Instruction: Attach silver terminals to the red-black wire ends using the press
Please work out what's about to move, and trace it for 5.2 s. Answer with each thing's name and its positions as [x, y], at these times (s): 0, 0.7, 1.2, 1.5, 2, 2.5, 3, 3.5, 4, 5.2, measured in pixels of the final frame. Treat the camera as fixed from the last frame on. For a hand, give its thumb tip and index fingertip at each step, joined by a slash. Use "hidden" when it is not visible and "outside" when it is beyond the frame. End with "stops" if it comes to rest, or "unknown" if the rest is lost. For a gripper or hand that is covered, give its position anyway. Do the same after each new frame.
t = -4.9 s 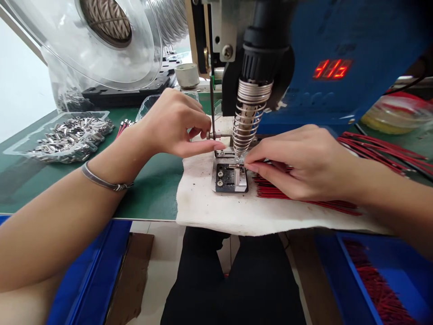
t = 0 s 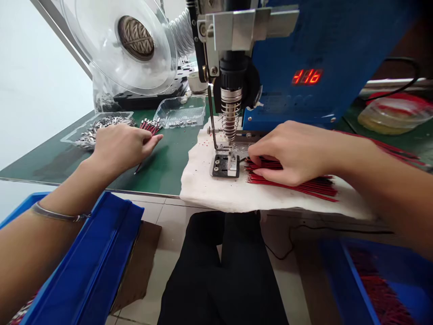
red-black wire: hidden hidden hidden hidden hidden [254, 162] [256, 163] [247, 154] stops
silver terminal: hidden hidden hidden hidden hidden hidden hidden [109, 121] [189, 145] [199, 177]
left hand: [161, 138]/[145, 152] [156, 140]/[141, 153] [155, 136]/[141, 147] [149, 138]/[135, 149] [144, 137]/[132, 149] [126, 120]/[115, 131] [115, 130]/[109, 132] [107, 121]/[102, 122] [186, 143]/[185, 147] [199, 180]/[195, 183]
right hand: [258, 168]/[269, 168] [260, 165]/[266, 170] [262, 164]/[268, 169] [261, 164]/[267, 170] [260, 164]/[269, 170] [260, 164]/[266, 171] [254, 164]/[257, 171] [240, 156]/[241, 159] [239, 156]/[242, 159] [240, 155]/[243, 163]

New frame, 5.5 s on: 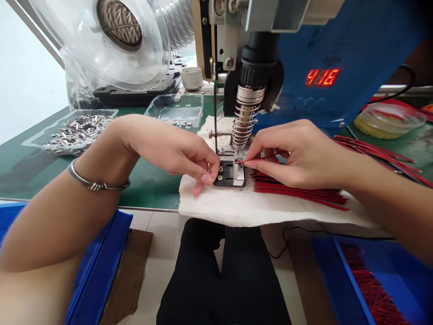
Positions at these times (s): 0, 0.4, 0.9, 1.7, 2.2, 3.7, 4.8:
silver terminal: [210, 172] [229, 160] [232, 159] stops
left hand: [210, 187]/[199, 192] [245, 175]/[203, 186] [232, 167]/[211, 183] [235, 163]/[220, 186] [234, 163]/[214, 183] [238, 167]/[209, 181] [238, 167]/[208, 167]

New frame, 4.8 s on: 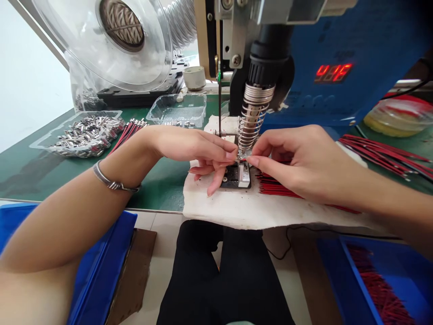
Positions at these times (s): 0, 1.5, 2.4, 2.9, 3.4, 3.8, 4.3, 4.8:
left hand: [243, 169]/[213, 168] [263, 175]/[215, 168] [237, 175]/[218, 170] [254, 176]/[207, 182] unknown

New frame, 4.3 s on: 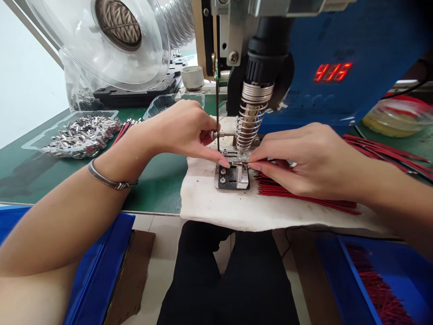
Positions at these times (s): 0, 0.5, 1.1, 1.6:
left hand: [235, 160]/[199, 144] [234, 161]/[203, 148] [234, 160]/[203, 146] [219, 152]/[204, 146]

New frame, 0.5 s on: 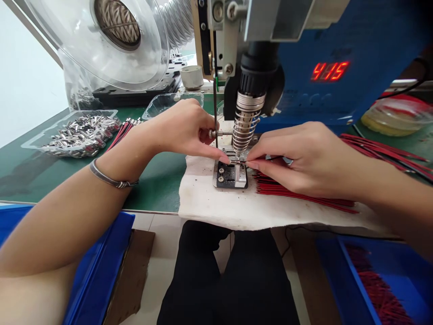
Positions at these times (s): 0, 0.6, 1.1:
left hand: [232, 160]/[202, 147] [232, 159]/[202, 145] [218, 151]/[203, 146]

